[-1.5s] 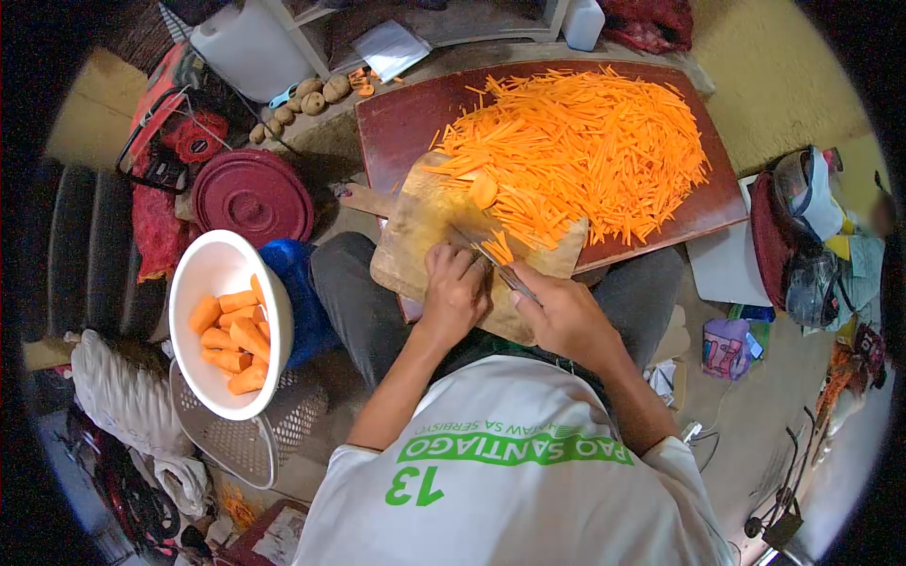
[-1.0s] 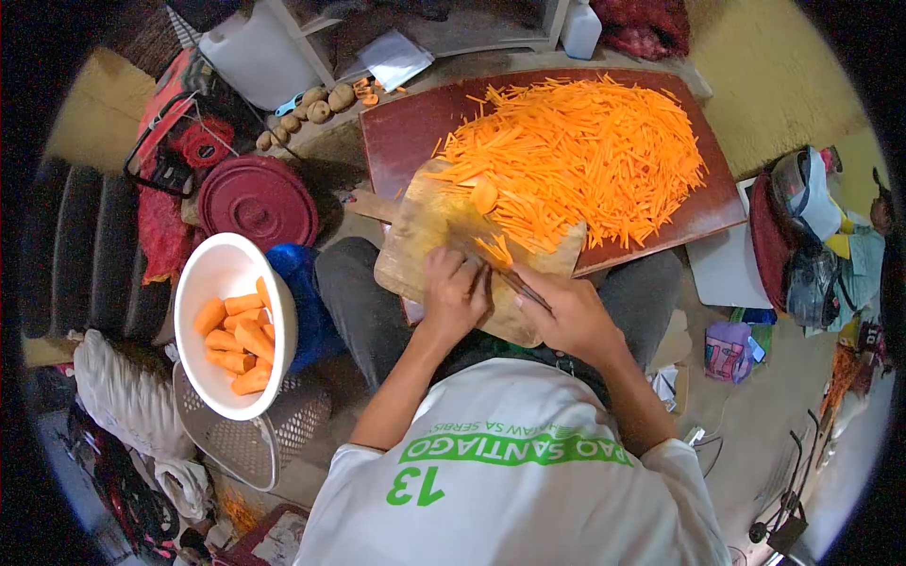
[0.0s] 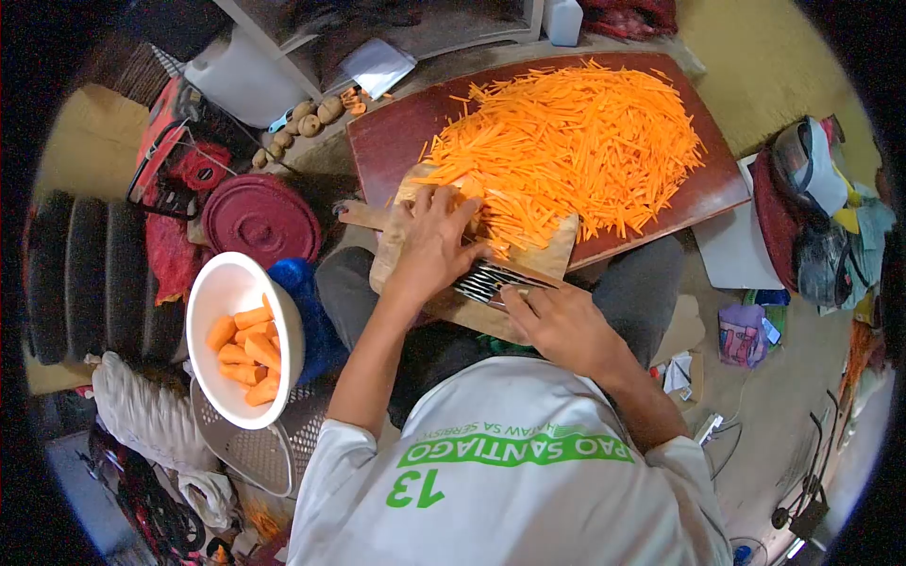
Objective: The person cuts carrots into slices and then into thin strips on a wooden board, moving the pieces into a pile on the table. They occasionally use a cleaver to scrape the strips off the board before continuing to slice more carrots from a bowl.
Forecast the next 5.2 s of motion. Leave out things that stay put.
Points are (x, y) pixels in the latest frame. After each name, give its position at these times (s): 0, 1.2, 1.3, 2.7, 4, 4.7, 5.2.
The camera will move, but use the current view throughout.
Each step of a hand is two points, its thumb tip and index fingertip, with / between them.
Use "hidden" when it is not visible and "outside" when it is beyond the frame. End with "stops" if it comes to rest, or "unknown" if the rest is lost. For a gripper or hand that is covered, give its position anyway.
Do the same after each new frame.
cleaver knife: (495, 282) (559, 195) (569, 178) (530, 267) (494, 275) (485, 268) (495, 279)
carrot slice: hidden hidden hidden (463, 267) (482, 260) stops
left hand: (482, 247)/(478, 204) (448, 258)/(437, 235) (450, 254)/(438, 233) (478, 272)/(461, 249) (479, 298)/(490, 270) (476, 304)/(487, 275) (474, 306)/(481, 277)
right hand: (525, 325)/(512, 290) (591, 226)/(587, 204) (603, 215)/(594, 196) (560, 309)/(557, 281) (527, 319)/(524, 288) (516, 306)/(509, 282) (525, 318)/(519, 300)

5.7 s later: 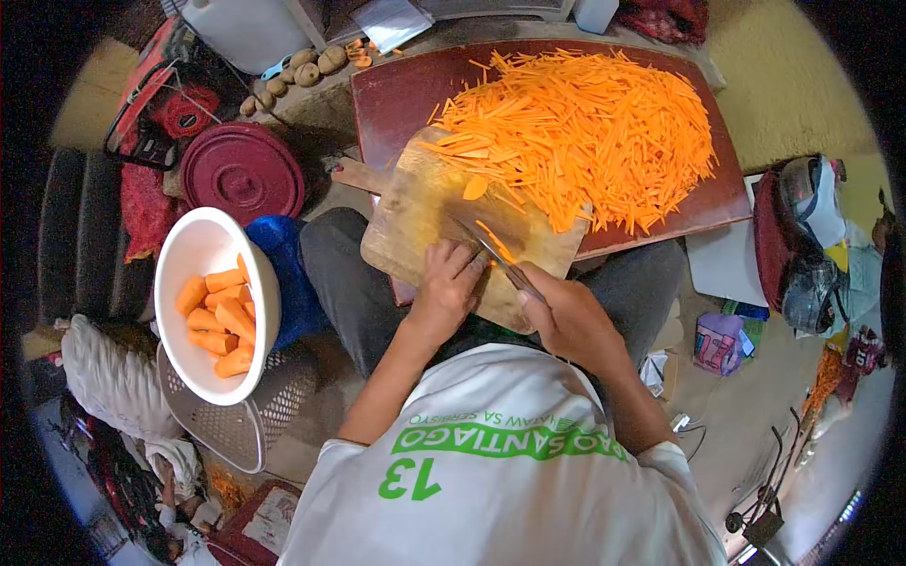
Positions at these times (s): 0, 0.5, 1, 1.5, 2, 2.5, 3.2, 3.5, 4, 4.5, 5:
cleaver knife: (498, 259) (493, 256) (492, 261) (487, 259) (487, 262) (490, 265) (501, 266) (546, 234) (547, 249) (543, 250) (552, 255)
left hand: (477, 281)/(485, 258) (476, 281)/(484, 258) (470, 288)/(479, 260) (466, 287)/(476, 262) (466, 287)/(478, 259) (462, 288)/(470, 257) (446, 261)/(444, 252) (466, 243)/(462, 227) (525, 215)/(523, 163) (454, 212)/(467, 187) (471, 192)/(471, 177)
right hand: (525, 296)/(518, 277) (518, 292)/(513, 263) (525, 300)/(518, 275) (523, 301)/(515, 280) (520, 304)/(513, 282) (521, 310)/(515, 278) (536, 297)/(528, 280) (573, 274)/(570, 240) (570, 297)/(568, 272) (571, 306)/(576, 270) (587, 310)/(586, 281)

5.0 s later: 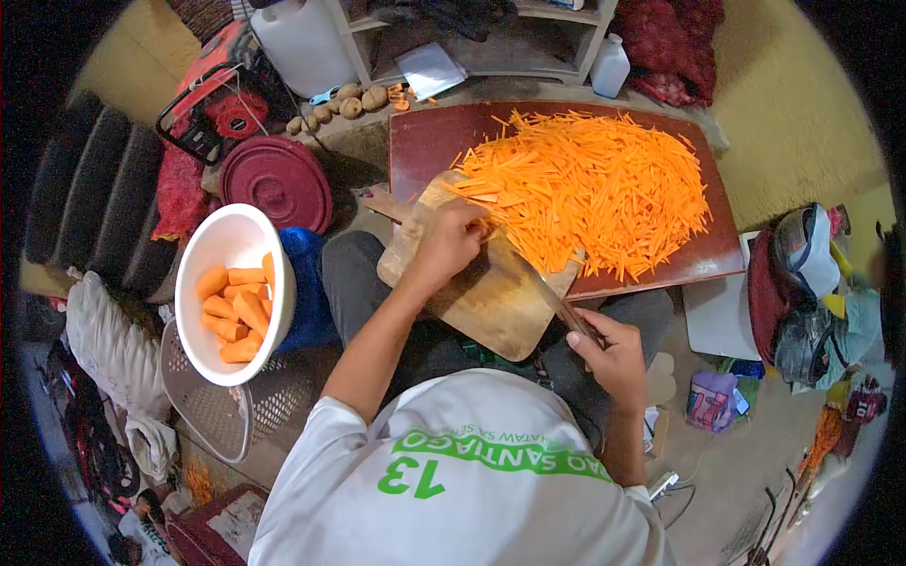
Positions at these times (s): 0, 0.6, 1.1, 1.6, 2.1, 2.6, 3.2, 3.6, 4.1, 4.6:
cleaver knife: (541, 286) (532, 243) (503, 294) (498, 301) (496, 285) (488, 275) (486, 278) (486, 278) (486, 282) (486, 300)
oval carrot slice: (481, 226) (468, 270) (472, 272) (475, 269) (473, 266) (470, 269) (476, 279) (477, 276) stops
left hand: (479, 229)/(480, 216) (462, 273)/(462, 261) (466, 285)/(467, 268) (467, 308)/(473, 275) (472, 296)/(476, 274) (468, 294)/(473, 271) (462, 297)/(469, 275) (461, 299)/(466, 277) (459, 299)/(466, 269) (448, 264)/(437, 246)
right hand: (568, 336)/(570, 312) (548, 279)/(547, 263) (519, 327)/(521, 296) (512, 350)/(517, 312) (511, 319)/(509, 295) (505, 308)/(503, 292) (507, 309)/(503, 294) (503, 308)/(499, 287) (500, 312)/(498, 292) (508, 348)/(513, 317)

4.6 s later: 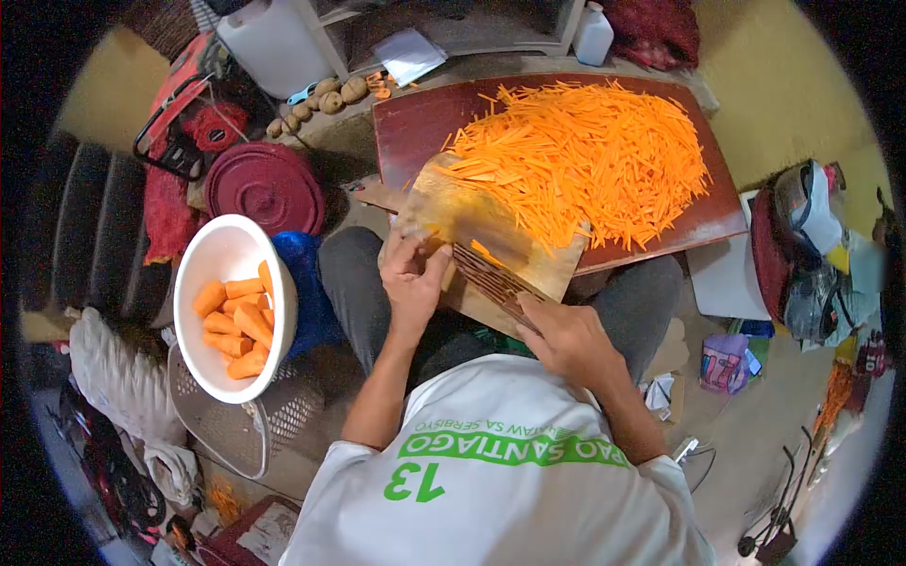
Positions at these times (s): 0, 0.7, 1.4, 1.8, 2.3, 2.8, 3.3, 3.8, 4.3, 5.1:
cleaver knife: (495, 283) (497, 291) (513, 262) (521, 252) (500, 253) (500, 264) (499, 257) (498, 259) (497, 261) (515, 264)
left hand: (452, 250)/(439, 233) (451, 221)/(443, 201) (469, 202)/(464, 184) (480, 176)/(482, 168) (478, 173)/(476, 162) (480, 173)/(480, 157) (478, 167)/(483, 150) (471, 176)/(475, 165) (474, 181)/(477, 173) (470, 259)/(468, 242)
right hand: (524, 331)/(525, 298) (522, 330)/(521, 304) (544, 304)/(547, 289) (540, 285)/(550, 277) (527, 292)/(538, 281) (521, 303)/(531, 285) (519, 303)/(531, 283) (517, 305)/(528, 281) (518, 308)/(530, 291) (536, 297)/(533, 269)

